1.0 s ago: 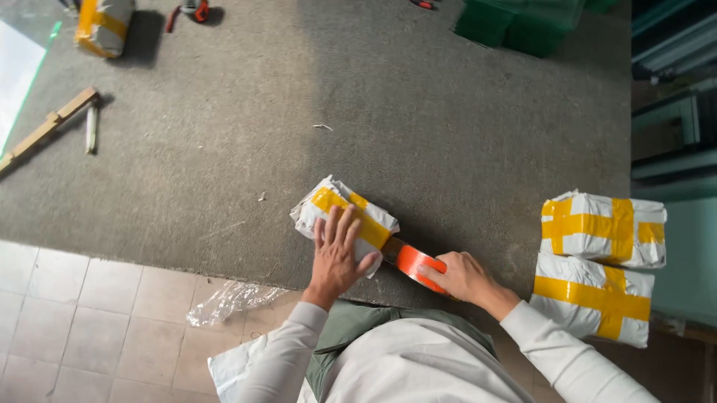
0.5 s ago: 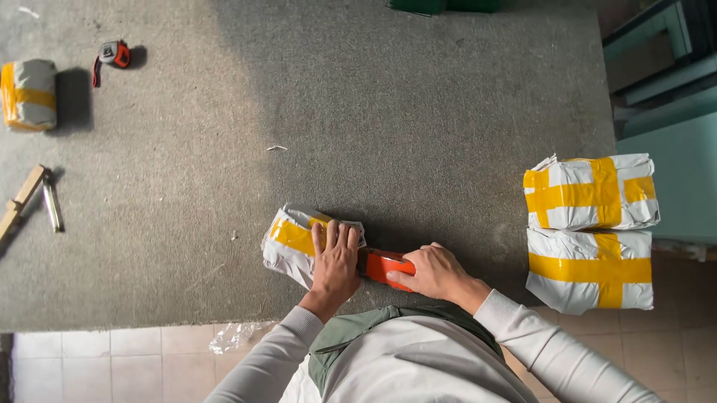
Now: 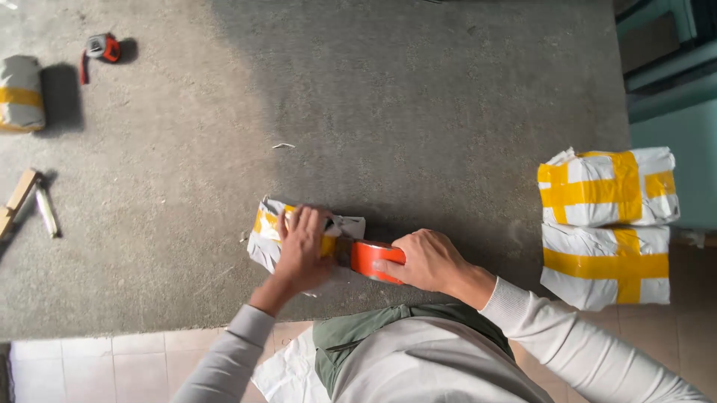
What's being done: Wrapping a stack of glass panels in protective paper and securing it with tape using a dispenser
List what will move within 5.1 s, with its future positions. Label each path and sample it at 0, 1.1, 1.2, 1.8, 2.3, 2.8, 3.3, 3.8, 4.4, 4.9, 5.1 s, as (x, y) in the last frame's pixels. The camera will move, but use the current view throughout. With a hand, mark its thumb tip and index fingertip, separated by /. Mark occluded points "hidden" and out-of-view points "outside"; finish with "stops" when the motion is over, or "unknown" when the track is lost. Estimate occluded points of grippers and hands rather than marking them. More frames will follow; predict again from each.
white paper-wrapped package with yellow tape: (303, 241) (242, 228) (244, 229) (240, 228) (203, 221) (182, 219) (187, 216) (168, 206) (167, 205) (110, 196) (84, 190)
orange tape dispenser: (376, 261) (249, 242) (252, 243) (315, 250) (255, 233) (172, 217) (270, 246) (263, 227) (245, 223) (113, 194) (80, 191)
left hand: (324, 262)/(326, 217) (269, 252)/(189, 220) (270, 251)/(191, 220) (277, 272)/(202, 217) (209, 244)/(166, 204) (142, 209)/(138, 194) (137, 210)/(138, 197) (212, 197)/(204, 170) (215, 235)/(216, 195) (102, 211)/(62, 151) (121, 227)/(54, 177)
right hand: (376, 262)/(409, 269) (238, 245)/(283, 247) (243, 245)/(286, 249) (316, 252)/(350, 257) (247, 233)/(290, 241) (148, 218)/(202, 219) (261, 244)/(303, 252) (259, 229)/(291, 234) (241, 221)/(274, 224) (89, 193)/(147, 194) (49, 194)/(111, 182)

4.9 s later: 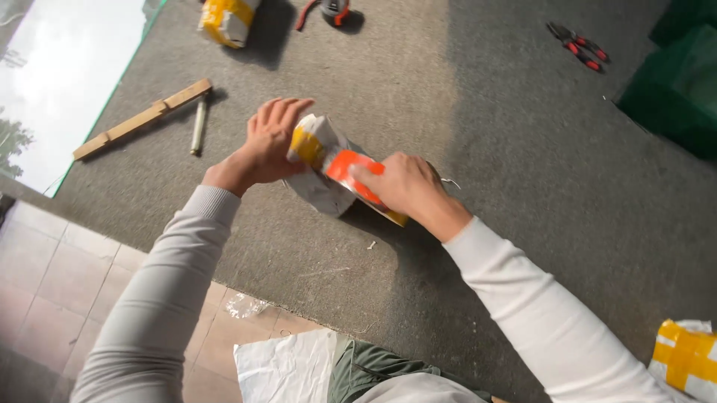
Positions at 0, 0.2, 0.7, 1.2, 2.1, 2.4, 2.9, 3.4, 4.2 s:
white paper-wrapped package with yellow tape: (324, 166) (305, 148) (312, 155) (317, 157) (316, 151) (311, 149) (315, 157) (354, 185) (370, 222)
orange tape dispenser: (358, 177) (320, 155) (388, 215) (404, 231) (415, 225) (452, 199) (479, 221) stops
left hand: (308, 175)/(313, 106) (315, 198)/(286, 123) (323, 197)/(281, 123) (325, 197)/(283, 123) (342, 173)/(298, 121) (346, 165)/(328, 104) (320, 124)/(298, 137) (324, 119)/(323, 120) (347, 161)/(366, 172)
right hand: (355, 172)/(384, 191) (311, 151)/(347, 159) (387, 212)/(409, 231) (405, 232)/(428, 253) (369, 224)/(380, 230) (431, 223)/(448, 215) (415, 213)/(426, 195) (415, 172)/(386, 194) (421, 206)/(398, 218)

